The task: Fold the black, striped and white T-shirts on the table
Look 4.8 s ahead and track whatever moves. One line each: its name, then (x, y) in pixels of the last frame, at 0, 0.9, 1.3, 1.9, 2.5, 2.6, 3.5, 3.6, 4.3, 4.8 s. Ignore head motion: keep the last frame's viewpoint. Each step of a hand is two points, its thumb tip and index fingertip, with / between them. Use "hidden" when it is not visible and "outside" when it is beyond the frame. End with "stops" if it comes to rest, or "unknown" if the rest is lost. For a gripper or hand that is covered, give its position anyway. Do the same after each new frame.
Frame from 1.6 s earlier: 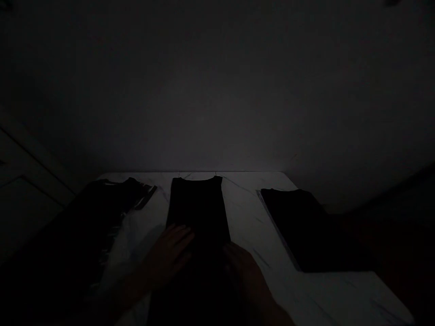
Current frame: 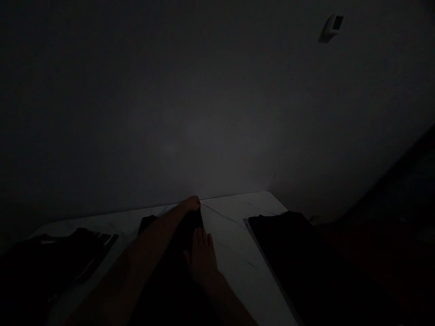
black T-shirt: (173, 276) (171, 281) (170, 283) (182, 322) stops
left hand: (202, 207)/(200, 204) (176, 227)/(172, 226) (178, 218)/(176, 220) (173, 225)/(177, 220) (200, 223)/(202, 213) (198, 218)/(202, 210) outside/(143, 301) (143, 295)/(150, 270) (168, 251)/(174, 239) outside
right hand: (185, 250)/(194, 231) (185, 249)/(193, 233) (185, 249)/(193, 232) (185, 248)/(193, 232) (186, 249)/(194, 231) (186, 249)/(194, 232) (167, 260)/(168, 239) (170, 258)/(171, 239) (175, 268)/(172, 253) outside

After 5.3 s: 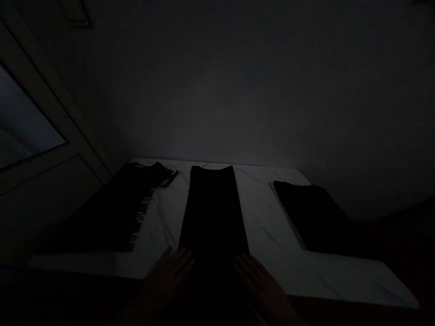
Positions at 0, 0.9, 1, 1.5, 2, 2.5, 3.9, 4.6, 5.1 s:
left hand: (182, 281)/(195, 262) (186, 262)/(193, 239) (190, 256)/(195, 234) (190, 259)/(195, 235) (197, 241)/(200, 221) (196, 186)/(198, 178) (195, 178)/(196, 172) (199, 173)/(201, 167) (221, 187)/(220, 178)
right hand: (249, 281)/(232, 266) (241, 272)/(234, 248) (236, 267)/(230, 241) (231, 268)/(227, 237) (206, 236)/(206, 214) (199, 201)/(199, 188) (197, 178)/(197, 171) (203, 175)/(202, 168) (223, 180)/(223, 173)

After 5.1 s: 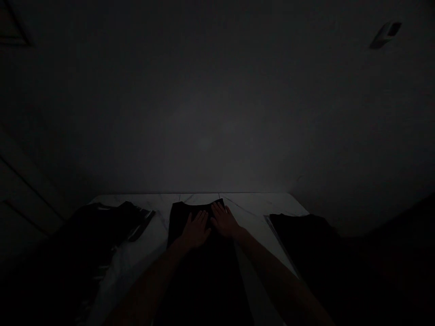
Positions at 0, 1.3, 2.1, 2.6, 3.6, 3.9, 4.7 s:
left hand: (210, 228)/(209, 215) (208, 227)/(208, 215) (182, 220)/(183, 209) (175, 212)/(176, 202) (178, 310)/(180, 278) (208, 242)/(210, 226) (221, 224)/(219, 211)
right hand: (212, 219)/(212, 207) (212, 215)/(212, 205) (188, 227)/(188, 216) (188, 227)/(188, 215) (180, 250)/(178, 229) (212, 264)/(211, 240) (220, 313)/(220, 272)

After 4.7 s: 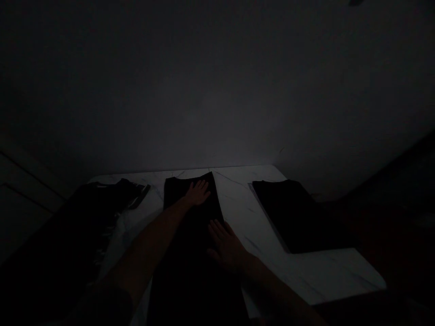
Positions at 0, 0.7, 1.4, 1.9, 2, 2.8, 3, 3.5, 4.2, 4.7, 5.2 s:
left hand: (209, 192)/(208, 183) (200, 205)/(202, 195) (204, 205)/(204, 194) (206, 209)/(206, 198) (206, 209)/(206, 198) (210, 213)/(210, 200) (213, 217)/(212, 203) (224, 265)/(229, 242) (181, 271)/(187, 246) (174, 275)/(179, 250) (175, 316)/(179, 276)
right hand: (207, 250)/(207, 226) (210, 214)/(210, 200) (211, 213)/(208, 202) (212, 216)/(210, 203) (214, 215)/(212, 202) (214, 218)/(213, 204) (216, 216)/(215, 203) (216, 215)/(215, 203) (210, 214)/(207, 200) (171, 228)/(170, 213) (171, 229)/(171, 214)

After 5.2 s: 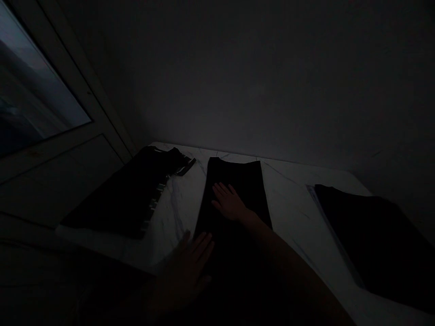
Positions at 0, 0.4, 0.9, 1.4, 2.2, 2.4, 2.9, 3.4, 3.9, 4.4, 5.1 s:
left hand: (209, 276)/(218, 245) (183, 319)/(200, 292) (208, 216)/(210, 200) (216, 181)/(217, 173) (230, 188)/(233, 178) (229, 184)/(232, 175) (226, 188)/(229, 177) (213, 211)/(216, 197) (209, 239)/(215, 220) (193, 272)/(204, 249) (213, 227)/(222, 212)
right hand: (212, 200)/(212, 187) (211, 200)/(211, 187) (211, 200)/(211, 187) (211, 200)/(210, 186) (244, 179)/(243, 171) (242, 182)/(242, 173) (244, 184)/(247, 171) (242, 213)/(245, 197) (209, 271)/(208, 246) (206, 273)/(200, 267) (217, 281)/(215, 261)

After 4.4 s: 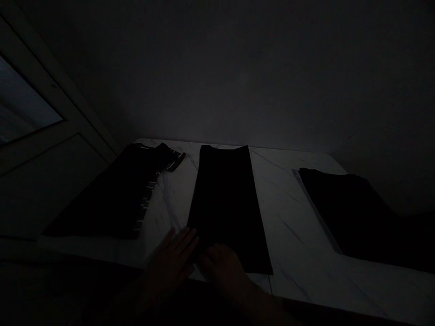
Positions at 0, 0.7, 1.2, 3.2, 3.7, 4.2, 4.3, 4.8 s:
left hand: (191, 264)/(200, 241) (207, 219)/(215, 204) (215, 202)/(219, 189) (195, 175)/(198, 177) (207, 165)/(202, 169) unknown
right hand: (204, 263)/(198, 259) (214, 269)/(211, 251) (221, 281)/(216, 260) (260, 185)/(256, 189) (244, 171)/(248, 178) (250, 172)/(249, 174) (251, 172)/(250, 173) (256, 182)/(256, 181)

